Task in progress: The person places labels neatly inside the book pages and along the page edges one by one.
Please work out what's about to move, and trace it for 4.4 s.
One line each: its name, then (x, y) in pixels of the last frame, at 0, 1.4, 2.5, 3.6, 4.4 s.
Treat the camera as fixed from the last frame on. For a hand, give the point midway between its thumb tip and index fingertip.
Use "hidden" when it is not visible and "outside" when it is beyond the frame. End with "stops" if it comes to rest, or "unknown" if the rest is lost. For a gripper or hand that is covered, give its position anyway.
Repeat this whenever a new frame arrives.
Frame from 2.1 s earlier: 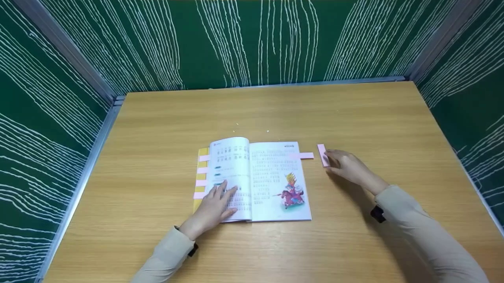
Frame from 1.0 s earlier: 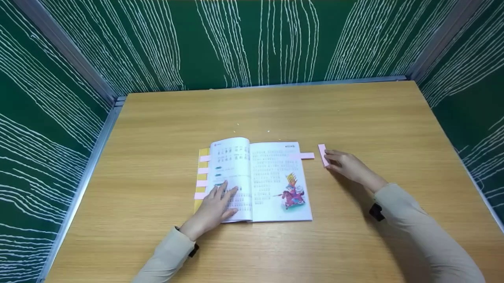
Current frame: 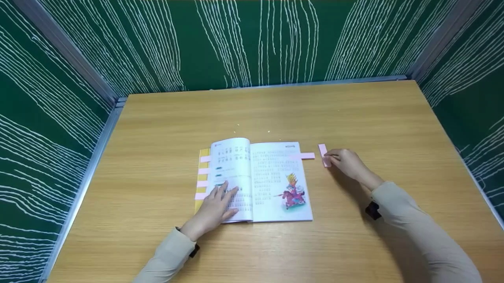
pink sticky label: (324, 153) (328, 151) (332, 145) (330, 144) (328, 148)
right hand: (336, 155) (343, 146) (353, 142) (351, 140) (346, 144)

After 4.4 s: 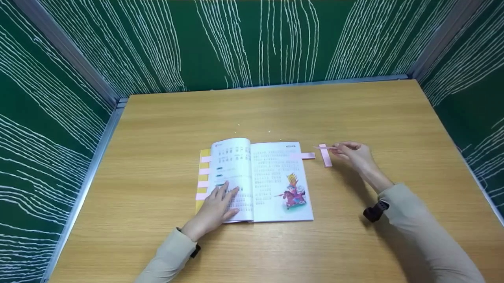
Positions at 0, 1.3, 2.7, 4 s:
pink sticky label: (328, 148) (317, 156) (303, 167) (305, 168)
right hand: (346, 144) (336, 154) (321, 162) (325, 160)

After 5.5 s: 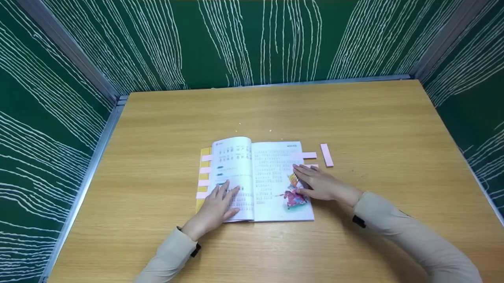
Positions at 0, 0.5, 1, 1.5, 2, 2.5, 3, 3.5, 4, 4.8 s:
left hand: (249, 196) (249, 196) (250, 196) (250, 195) (250, 194) (251, 195) (251, 194) (253, 195) (253, 197) (230, 190)

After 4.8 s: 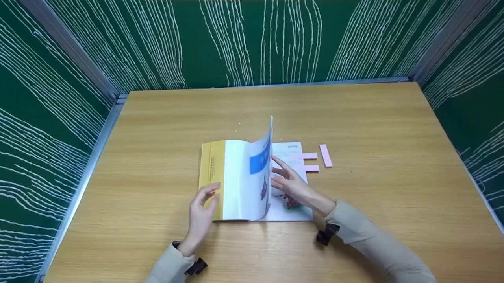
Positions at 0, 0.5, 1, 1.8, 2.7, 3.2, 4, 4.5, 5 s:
illustrated children's book: (256, 178) (255, 178) (255, 179) (256, 176) (276, 176) (278, 176) (280, 177) (280, 178) hidden
left hand: (229, 189) (206, 194) (201, 190) (206, 182) (254, 187) (268, 196) (277, 211) (277, 215) unknown
right hand: (281, 166) (290, 165) (308, 165) (322, 160) (326, 164) (327, 165) (325, 177) (330, 177) unknown

